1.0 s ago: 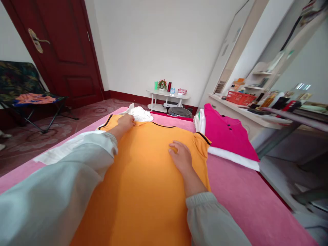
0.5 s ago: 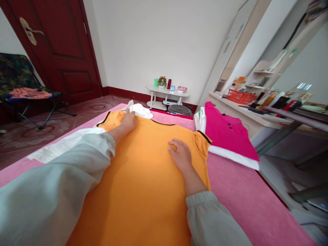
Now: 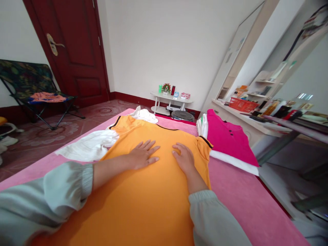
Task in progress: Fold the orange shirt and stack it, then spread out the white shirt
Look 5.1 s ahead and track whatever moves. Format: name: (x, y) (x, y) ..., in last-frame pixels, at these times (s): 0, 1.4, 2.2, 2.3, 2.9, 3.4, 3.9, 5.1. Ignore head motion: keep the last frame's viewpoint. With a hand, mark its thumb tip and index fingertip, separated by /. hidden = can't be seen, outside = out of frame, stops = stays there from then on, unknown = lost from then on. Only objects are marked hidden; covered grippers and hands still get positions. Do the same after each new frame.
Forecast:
orange shirt with black trim: (146, 181) hidden (148, 190) (149, 190) (150, 192) (163, 187) (161, 187) (164, 170)
right hand: (174, 151)/(173, 147) (175, 151)/(173, 147) (161, 150)/(159, 145) (157, 150)/(156, 146) (166, 129)/(163, 131) (174, 128)/(171, 131) (168, 138)/(169, 135) (165, 127)/(164, 122)

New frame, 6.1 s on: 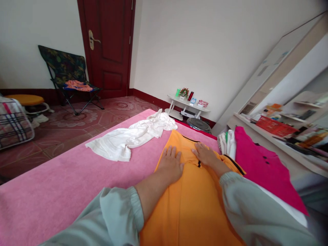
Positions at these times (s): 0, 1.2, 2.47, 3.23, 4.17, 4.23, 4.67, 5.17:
orange shirt with black trim: (191, 188) outside outside (192, 212) (189, 220) (188, 219) (183, 215) (191, 202)
left hand: (185, 164)/(181, 153) (113, 227)/outside outside (191, 182)/(192, 171) (187, 170)/(188, 157) (188, 171)/(189, 158) (190, 170)/(190, 160) (208, 165)/(205, 160)
right hand: (194, 151)/(195, 145) (195, 224)/(179, 227) (185, 200)/(185, 181) unknown

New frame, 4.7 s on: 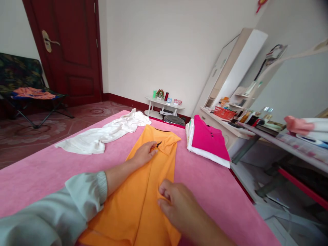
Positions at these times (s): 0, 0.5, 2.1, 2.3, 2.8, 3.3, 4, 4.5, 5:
orange shirt with black trim: (149, 178) (158, 171) (151, 170) (154, 167) (157, 166) (156, 165) (155, 169) (147, 179) (145, 178)
left hand: (156, 150)/(158, 143) (173, 145)/(171, 142) (150, 130)/(151, 127) (149, 129)/(151, 127) (150, 132)/(150, 127) (149, 130)/(151, 127) (148, 134)/(151, 133) (145, 145)/(148, 136) (139, 161)/(143, 158)
right hand: (166, 201)/(163, 201) (155, 210)/(152, 203) unknown

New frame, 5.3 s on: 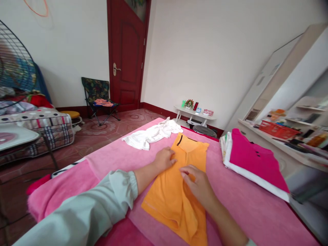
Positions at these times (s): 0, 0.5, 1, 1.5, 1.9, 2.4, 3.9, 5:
orange shirt with black trim: (177, 179) (181, 170) (183, 172) (183, 172) (182, 172) (180, 169) (182, 172) (182, 174)
left hand: (176, 160)/(175, 156) (170, 156)/(168, 154) (167, 154)/(168, 155) (166, 152)/(166, 153) (168, 159)/(167, 152) (173, 147)/(171, 147) (161, 181)/(169, 191) (187, 149)/(185, 143)
right hand: (184, 173)/(179, 172) (164, 194)/(163, 192) (167, 194)/(163, 196) (160, 193)/(159, 194) (160, 205)/(160, 206) (175, 181)/(174, 181) (187, 200)/(192, 201) (172, 208)/(169, 207)

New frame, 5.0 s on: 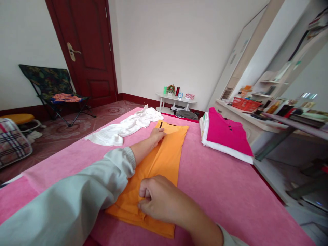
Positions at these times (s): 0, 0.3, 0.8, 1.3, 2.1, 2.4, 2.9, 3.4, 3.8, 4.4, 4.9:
orange shirt with black trim: (160, 163) (155, 162) (153, 163) (151, 173) (164, 147) (165, 148) (165, 147) (168, 152) (164, 154) (167, 155) (166, 151)
left hand: (166, 135)/(164, 129) (159, 141)/(162, 134) (124, 179)/(132, 178) (111, 214)/(124, 218) (156, 139)/(155, 133) (158, 140)/(157, 136) (149, 145)/(154, 144) (169, 150)/(168, 145) (170, 144)/(169, 138) (164, 137)/(161, 130) (159, 142)/(156, 134)
right hand: (144, 205)/(141, 204) (154, 180)/(158, 183) (173, 189)/(156, 182) (169, 230)/(169, 238) (180, 145)/(181, 139) (180, 145)/(178, 143) (178, 151)/(175, 148) (177, 159)/(174, 160) (165, 149)/(166, 139) (174, 140)/(180, 135) (178, 144)/(184, 138)

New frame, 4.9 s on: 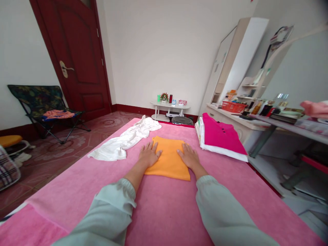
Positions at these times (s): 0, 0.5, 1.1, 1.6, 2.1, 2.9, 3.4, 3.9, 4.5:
orange shirt with black trim: (168, 159) (169, 159) (164, 160) (168, 159) (171, 162) (172, 163) (177, 163) (174, 159) (167, 159)
left hand: (161, 151)/(157, 143) (160, 151)/(158, 144) (155, 141)/(158, 138) (160, 142)/(161, 137) (178, 142)/(178, 137) (176, 145)/(179, 146) (174, 141)/(174, 144) (163, 141)/(165, 135) (153, 140)/(149, 142)
right hand: (179, 150)/(183, 144) (178, 152)/(177, 145) (168, 155)/(164, 150) (181, 147)/(180, 142) (183, 149)/(182, 149) (185, 143)/(184, 144) (183, 141)/(182, 142) (178, 143)/(178, 141) (175, 149)/(176, 145)

